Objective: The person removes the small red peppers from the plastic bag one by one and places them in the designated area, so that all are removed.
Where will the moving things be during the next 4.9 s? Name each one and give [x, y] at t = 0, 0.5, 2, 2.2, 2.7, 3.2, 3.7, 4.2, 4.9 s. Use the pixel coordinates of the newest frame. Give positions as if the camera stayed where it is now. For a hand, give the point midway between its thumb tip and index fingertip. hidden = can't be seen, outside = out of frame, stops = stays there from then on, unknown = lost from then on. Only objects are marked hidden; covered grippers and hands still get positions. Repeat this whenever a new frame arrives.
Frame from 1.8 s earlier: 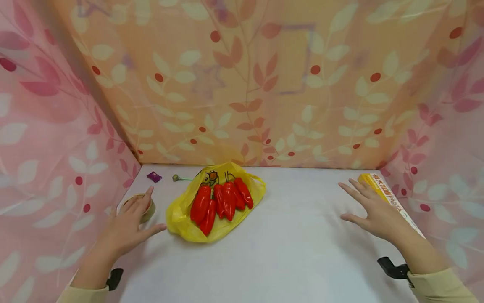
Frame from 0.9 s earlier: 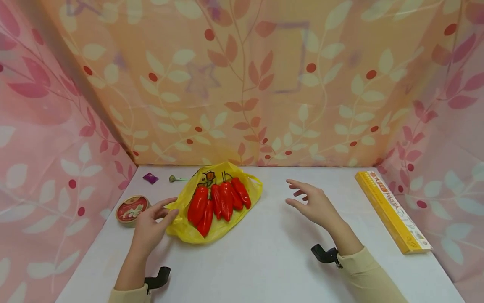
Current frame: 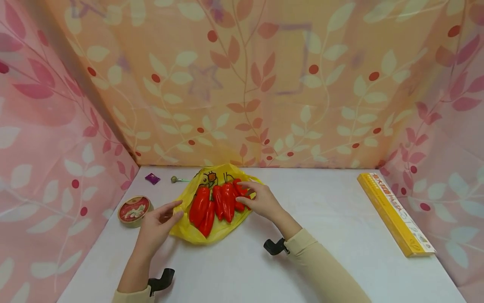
small red pepper: [228, 202] [227, 203] [282, 196] [291, 197] [318, 199] [345, 203] [357, 211] stops
right hand: [235, 193] [221, 190] [277, 185] [287, 185] [318, 186] [344, 191] [355, 201] [356, 202] [335, 190]

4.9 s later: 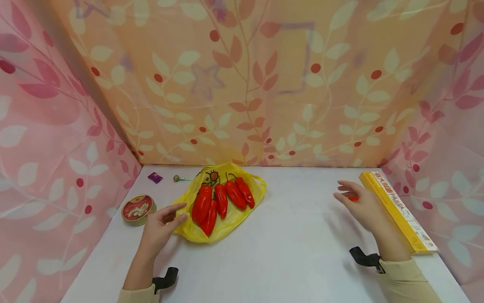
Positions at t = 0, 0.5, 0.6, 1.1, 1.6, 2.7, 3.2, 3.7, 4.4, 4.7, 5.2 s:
small red pepper: [246, 192] [246, 192] [246, 192] [246, 192] [244, 190] [247, 201] [256, 205] [289, 205] [333, 203] [343, 205] [346, 208]
right hand: [337, 188] [296, 190] [289, 191] [257, 192] [239, 190] [240, 192] [247, 198] [285, 193] [330, 192] [340, 197] [343, 199]

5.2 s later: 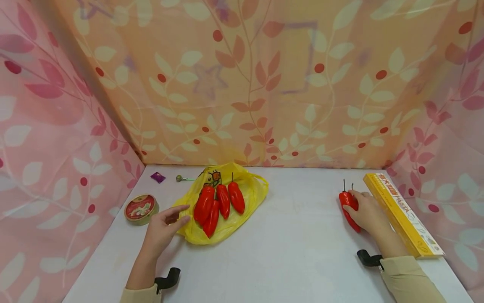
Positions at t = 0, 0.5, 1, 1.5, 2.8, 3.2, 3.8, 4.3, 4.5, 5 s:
small red pepper: [236, 197] [236, 197] [236, 197] [236, 197] [236, 197] [236, 197] [236, 200] [250, 213] [258, 213] [288, 209]
right hand: [347, 201] [348, 203] [339, 195] [305, 191] [236, 193] [230, 191] [233, 194] [244, 203] [253, 201] [283, 198]

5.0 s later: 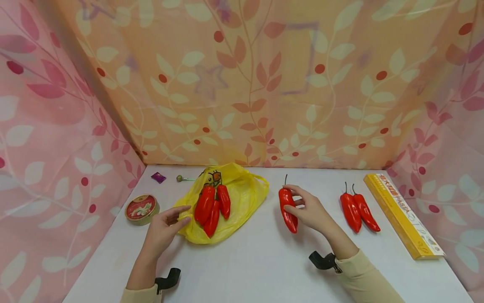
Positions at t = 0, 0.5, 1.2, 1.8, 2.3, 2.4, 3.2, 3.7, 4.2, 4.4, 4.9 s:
small red pepper: [288, 210] [316, 207] [338, 210] stops
right hand: [283, 198] [312, 196] [333, 199] [333, 200] [319, 192] [312, 192] [248, 197] [223, 192] [218, 194] [217, 197] [220, 199]

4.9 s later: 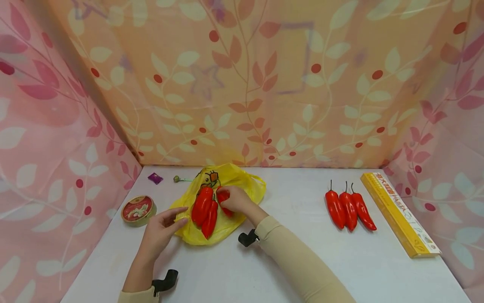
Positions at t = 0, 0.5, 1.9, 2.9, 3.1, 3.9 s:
small red pepper: [225, 201] [230, 206] [288, 206] [323, 209] stops
right hand: [218, 200] [221, 199] [283, 193] [319, 198] [318, 198] [314, 192]

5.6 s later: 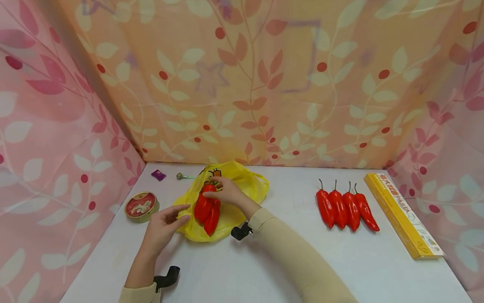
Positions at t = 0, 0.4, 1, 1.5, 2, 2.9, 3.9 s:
small red pepper: [204, 204] [205, 203] [212, 199] [236, 200] [262, 203] [300, 204] [311, 206]
right hand: [205, 187] [202, 190] [205, 185] [227, 183] [247, 185] [290, 193] [306, 196]

